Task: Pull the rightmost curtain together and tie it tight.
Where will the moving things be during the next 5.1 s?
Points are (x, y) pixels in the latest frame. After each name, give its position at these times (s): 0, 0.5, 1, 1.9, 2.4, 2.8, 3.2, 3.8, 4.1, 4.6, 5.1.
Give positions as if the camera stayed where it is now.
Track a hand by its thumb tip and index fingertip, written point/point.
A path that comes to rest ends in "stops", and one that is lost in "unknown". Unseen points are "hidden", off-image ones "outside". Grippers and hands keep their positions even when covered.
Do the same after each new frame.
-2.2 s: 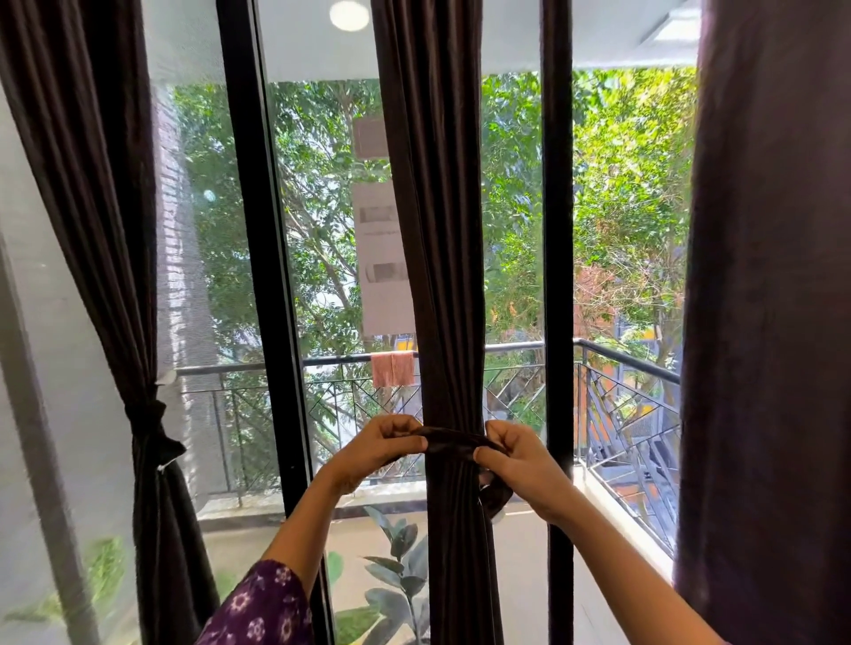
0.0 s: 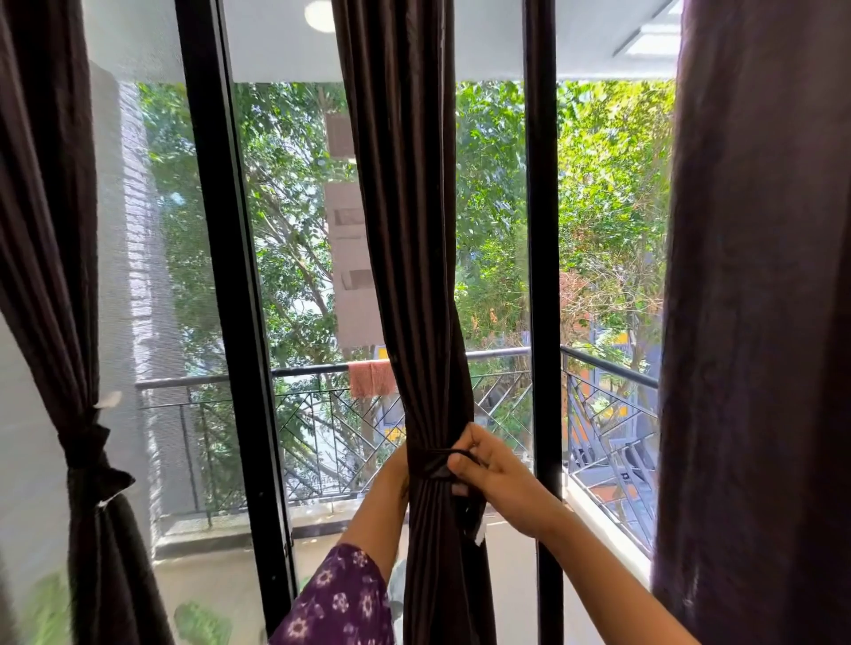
dark brown pleated curtain: hidden hidden (422, 306) (424, 311) (443, 316) (437, 324) (444, 324) (434, 321) (412, 319) (367, 314) (381, 315)
dark brown fabric tieback: (445, 465) (449, 462) (457, 473) (474, 480) (495, 503) (490, 520) (487, 514) (479, 494) (449, 496) (407, 494) (410, 495)
right hand: (447, 461)/(460, 464) (450, 466)/(460, 467) (471, 442)/(461, 435) (494, 460)/(499, 466) (527, 482)/(540, 498) (514, 512)/(521, 529) (524, 507)/(523, 529) (517, 502)/(505, 484) (475, 513)/(476, 497) (411, 480)/(418, 504) (418, 480)/(422, 482)

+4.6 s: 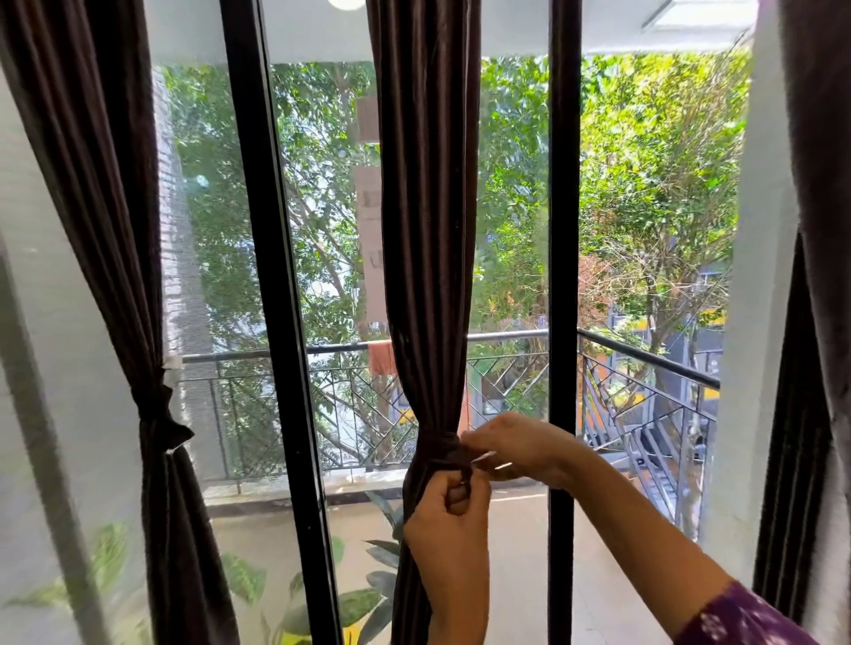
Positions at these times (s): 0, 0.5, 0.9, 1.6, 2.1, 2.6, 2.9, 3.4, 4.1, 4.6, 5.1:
dark brown pleated curtain: (428, 290) (436, 291) (441, 290) (455, 290) (448, 290) (456, 292) (452, 293) (451, 289) (448, 288) (459, 286) (459, 286)
dark brown fabric tieback: (452, 451) (454, 452) (467, 451) (469, 449) (471, 439) (474, 440) (466, 439) (466, 429) (462, 424) (472, 422) (473, 411)
left hand: (482, 474)/(482, 485) (496, 483)/(487, 504) (442, 426)/(460, 436) (455, 422)/(475, 427) (445, 412)/(470, 432) (455, 420)/(473, 437) (447, 425)/(468, 438) (493, 456)/(457, 461) (478, 466)/(483, 437) (493, 464)/(505, 469) (487, 454)/(502, 466)
right hand: (455, 440)/(461, 460) (460, 441)/(465, 441) (466, 441)/(470, 434) (474, 446)/(471, 432) (487, 443)/(505, 434) (484, 404)/(478, 416) (471, 420)/(469, 418) (484, 405)/(477, 407) (482, 405)/(475, 405) (481, 401)/(477, 402) (489, 372)/(483, 374)

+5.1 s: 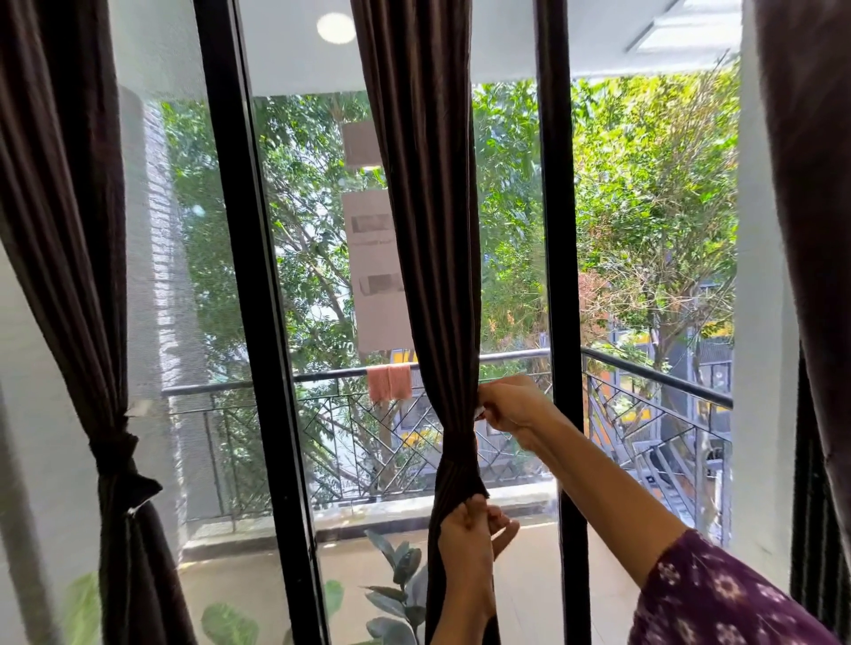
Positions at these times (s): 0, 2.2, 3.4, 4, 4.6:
dark brown pleated curtain: (443, 313) (429, 315) (431, 313) (440, 267) (440, 267)
dark brown fabric tieback: (461, 450) (448, 467) (443, 462) (481, 495) hidden
left hand: (479, 498)/(496, 513) (457, 526)/(436, 515) (463, 485)/(411, 453) (750, 410)/(689, 357) (743, 221)/(689, 199)
right hand: (478, 405)/(471, 408) (476, 426)/(468, 439) (475, 417)/(472, 436) (797, 409)/(786, 390) outside

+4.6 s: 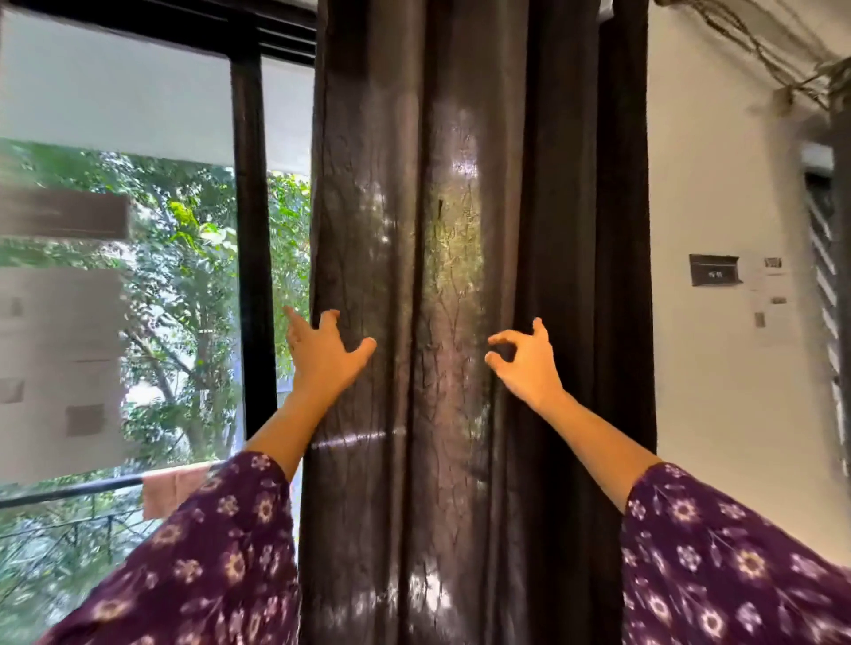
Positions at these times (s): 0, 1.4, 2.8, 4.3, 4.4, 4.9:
wide dark brown eyelet curtain: (479, 346) (508, 272) (385, 247) (399, 261) stops
left hand: (370, 335)/(332, 308) (419, 257)/(400, 269) (229, 219)/(209, 249) (365, 271)/(321, 259) stops
right hand: (487, 353)/(489, 340) (441, 285)/(426, 256) (248, 239)/(238, 235) (378, 237)/(414, 223) (385, 238)/(401, 230) (381, 246)/(393, 249)

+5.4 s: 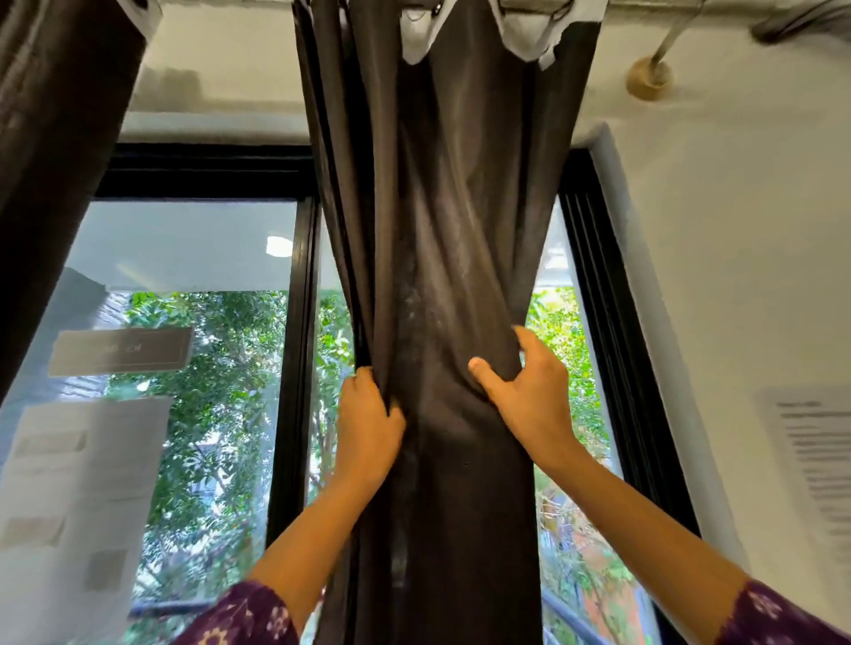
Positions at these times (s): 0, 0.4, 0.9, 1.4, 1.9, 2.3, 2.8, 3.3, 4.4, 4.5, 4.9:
wide dark brown eyelet curtain: (449, 372) (452, 362) (345, 366) (385, 370) (334, 450) (340, 512) (360, 602) (364, 622) (394, 606) (376, 610) (364, 606)
left hand: (389, 397)/(378, 377) (358, 372)/(347, 370) (213, 342)/(246, 355) (340, 418)/(336, 382) (324, 526)/(337, 496) outside outside outside outside outside outside
right hand: (478, 357)/(499, 331) (384, 374)/(370, 304) (195, 322)/(215, 302) (443, 284)/(517, 247) (329, 505)/(341, 435) outside/(339, 596) outside outside outside outside outside

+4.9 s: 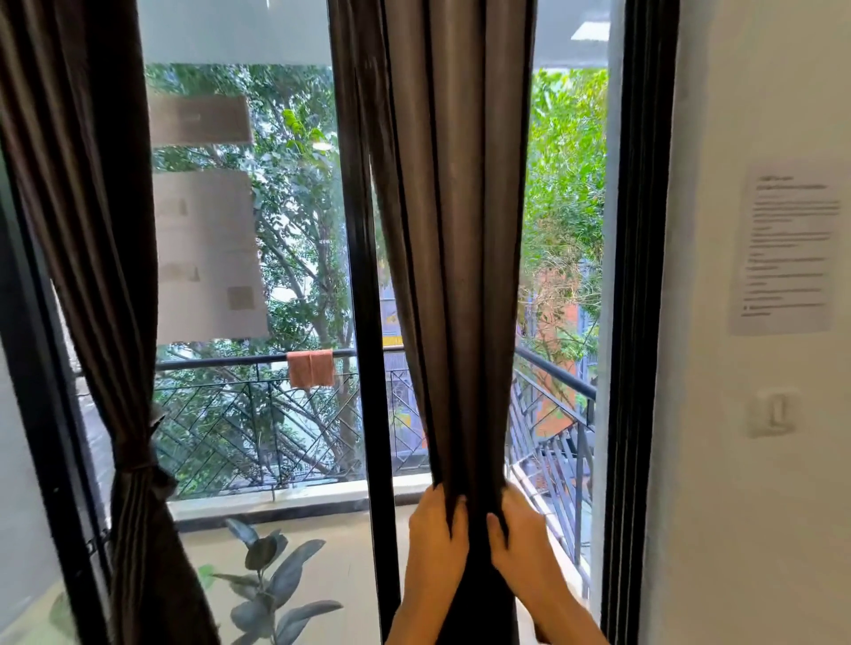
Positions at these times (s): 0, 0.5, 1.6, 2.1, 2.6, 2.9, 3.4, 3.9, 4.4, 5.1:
wide dark brown eyelet curtain: (460, 293) (470, 310) (472, 380) (462, 402) (462, 411) (468, 405) (487, 393) (485, 393) (480, 392) (470, 390)
left hand: (458, 496)/(471, 492) (484, 525)/(496, 519) outside/(498, 641) outside outside outside outside outside outside outside
right hand: (486, 504)/(470, 473) (507, 544)/(488, 530) outside outside outside outside outside outside outside outside

